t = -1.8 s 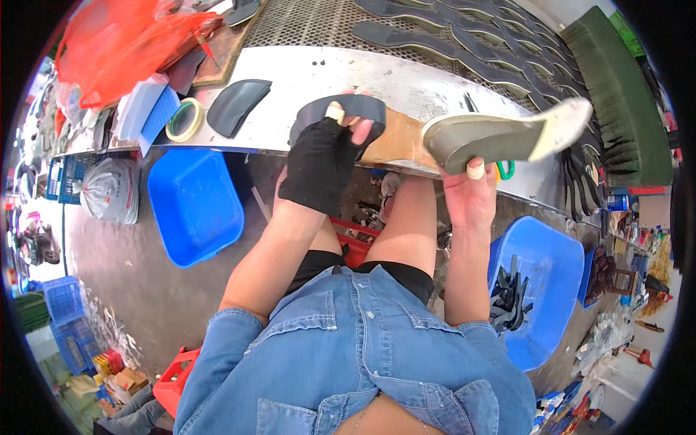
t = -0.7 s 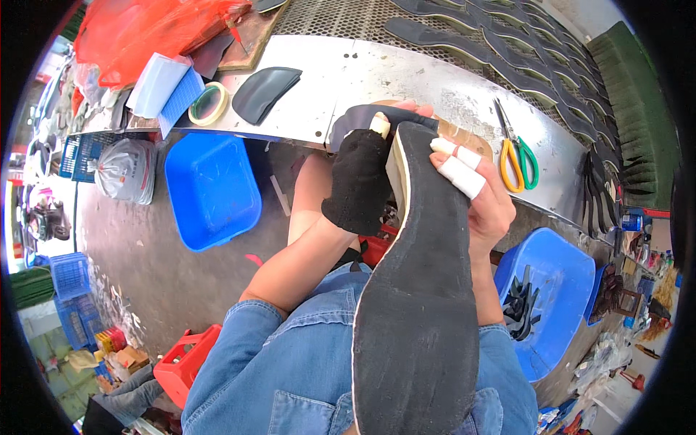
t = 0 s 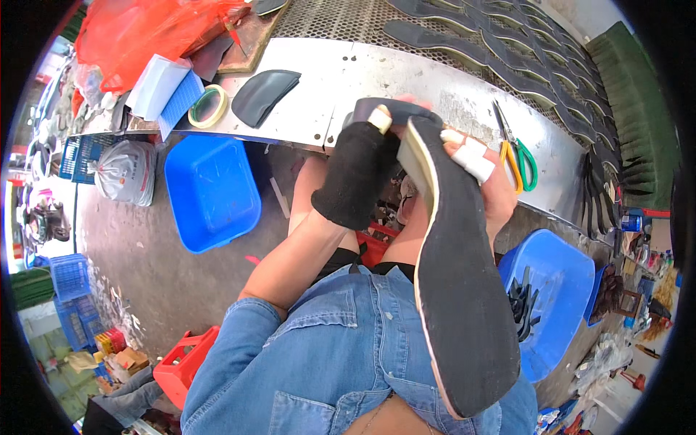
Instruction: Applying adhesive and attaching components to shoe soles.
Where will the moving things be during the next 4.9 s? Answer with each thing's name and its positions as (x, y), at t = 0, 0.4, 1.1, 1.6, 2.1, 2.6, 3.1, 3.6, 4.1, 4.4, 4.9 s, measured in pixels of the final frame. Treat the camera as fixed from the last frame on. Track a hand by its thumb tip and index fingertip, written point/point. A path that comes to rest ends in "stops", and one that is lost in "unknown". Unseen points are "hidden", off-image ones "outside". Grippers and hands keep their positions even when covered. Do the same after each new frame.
black-topped wedge shoe sole: (457, 250) (466, 233) (443, 230) (463, 223) (442, 211) (450, 216) (453, 204) (496, 157) (458, 143) (352, 188) (368, 211)
black leather edging strip: (394, 110) (379, 102) (448, 115) (407, 106) (414, 122) (442, 141) (454, 140) (436, 130) (440, 101) (350, 154) (444, 97)
left hand: (383, 110)/(408, 100) (366, 100)/(370, 94) (429, 156)/(444, 119) (375, 97)/(368, 84) (395, 130)/(381, 112) (428, 156)/(424, 127) (423, 164)/(427, 145) (440, 198)/(443, 123) (406, 160)/(414, 61) (397, 148)/(409, 119) (417, 163)/(428, 122)
right hand: (440, 175)/(450, 147) (455, 161)/(467, 130) (457, 157)/(467, 124) (457, 154)/(468, 122) (454, 156)/(467, 125) (452, 153)/(467, 126) (459, 153)/(468, 127) (436, 161)/(449, 139) (435, 167)/(446, 141) (440, 164)/(455, 128) (489, 115)/(463, 95)

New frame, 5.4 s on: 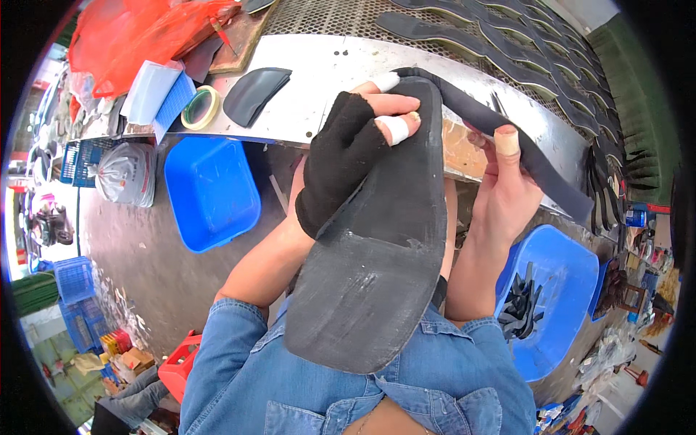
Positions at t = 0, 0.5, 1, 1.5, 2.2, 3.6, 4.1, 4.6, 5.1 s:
black-topped wedge shoe sole: (386, 223) (414, 204) (418, 189) (420, 191) (407, 163) (377, 168) (348, 162) (336, 143) (366, 162)
black leather edging strip: (468, 107) (453, 105) (454, 106) (453, 106) (432, 78) (411, 86) (400, 104) (371, 137) (463, 178)
left hand: (402, 154)/(417, 124) (402, 125)/(417, 98) (397, 113)/(409, 87) (399, 113)/(409, 88) (391, 97)/(403, 75) (387, 113)/(384, 89) (383, 115)/(376, 91) (400, 152)/(410, 113) (385, 131)/(430, 147)
right hand: (498, 131)/(501, 120) (473, 160)/(485, 137) (494, 168)/(500, 146) (491, 170)/(494, 148) (484, 221)/(477, 164) (464, 209)/(442, 176) (373, 311)/(362, 204) (460, 174)/(477, 108) (482, 185)/(482, 83)

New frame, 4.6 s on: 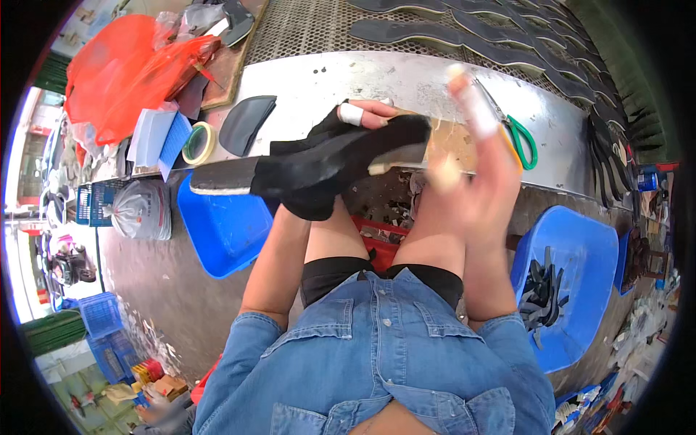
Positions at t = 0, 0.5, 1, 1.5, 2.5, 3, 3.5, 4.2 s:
black-topped wedge shoe sole: (315, 163) (351, 175) (381, 158) (376, 158) (384, 159) (359, 134) (359, 130) (356, 139)
black leather edging strip: (348, 152) (448, 177) (408, 118) (397, 122) (386, 117) (346, 113) (347, 104) (341, 114)
left hand: (377, 162)/(383, 122) (365, 142)/(413, 151) (343, 109)/(406, 111) (331, 117)/(404, 118) (391, 157)/(390, 150) (368, 132)/(383, 122) (367, 129)/(380, 127) (334, 135)/(368, 113)
right hand: (431, 177)/(446, 104) (466, 181)/(454, 76) (427, 157)/(415, 158) (404, 159)/(403, 170) (409, 81)/(408, 55) (369, 165)/(385, 123) (355, 155)/(371, 106) (356, 153)/(372, 99)

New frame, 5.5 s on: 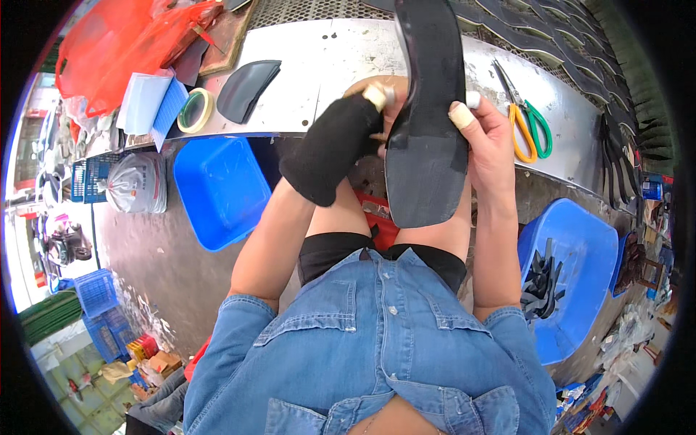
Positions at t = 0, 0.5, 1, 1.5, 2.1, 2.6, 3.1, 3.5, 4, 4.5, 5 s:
black-topped wedge shoe sole: (430, 114) (431, 117) (424, 139) (414, 150) (384, 189) (405, 171) (416, 160) (417, 148) (410, 148) (409, 144) (409, 156)
black leather edging strip: (457, 76) (458, 80) (451, 78) (459, 95) (451, 191) (461, 142) (446, 89) (446, 72) (453, 84) (443, 69) (435, 115)
left hand: (398, 100)/(406, 104) (401, 120)/(405, 120) (421, 100)/(414, 97) (417, 117)/(410, 96) (423, 182)/(402, 152) (435, 157)/(409, 138) (431, 130)/(416, 112) (433, 107)/(415, 108) (410, 109)/(416, 98) (423, 154)/(416, 120) (387, 102)/(407, 113)
right hand: (446, 112)/(441, 105) (452, 114)/(448, 108) (453, 102)/(443, 99) (434, 122)/(444, 92) (434, 150)/(439, 158) (457, 114)/(446, 127) (461, 85)/(447, 101) (452, 96)/(441, 90) (452, 116)/(447, 72) (473, 98)/(458, 71) (441, 118)/(441, 99)

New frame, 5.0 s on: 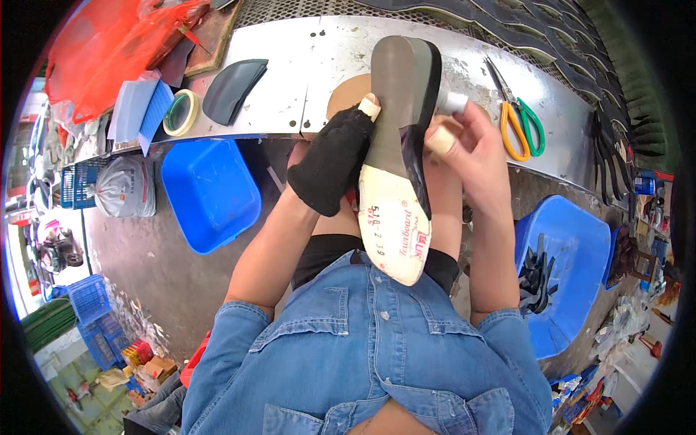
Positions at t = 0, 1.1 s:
black-topped wedge shoe sole: (399, 158) (391, 120)
black leather edging strip: (426, 114) (410, 107)
left hand: (376, 102)/(397, 112) (364, 93)/(373, 90)
right hand: (432, 118)/(433, 98) (424, 144)/(417, 145)

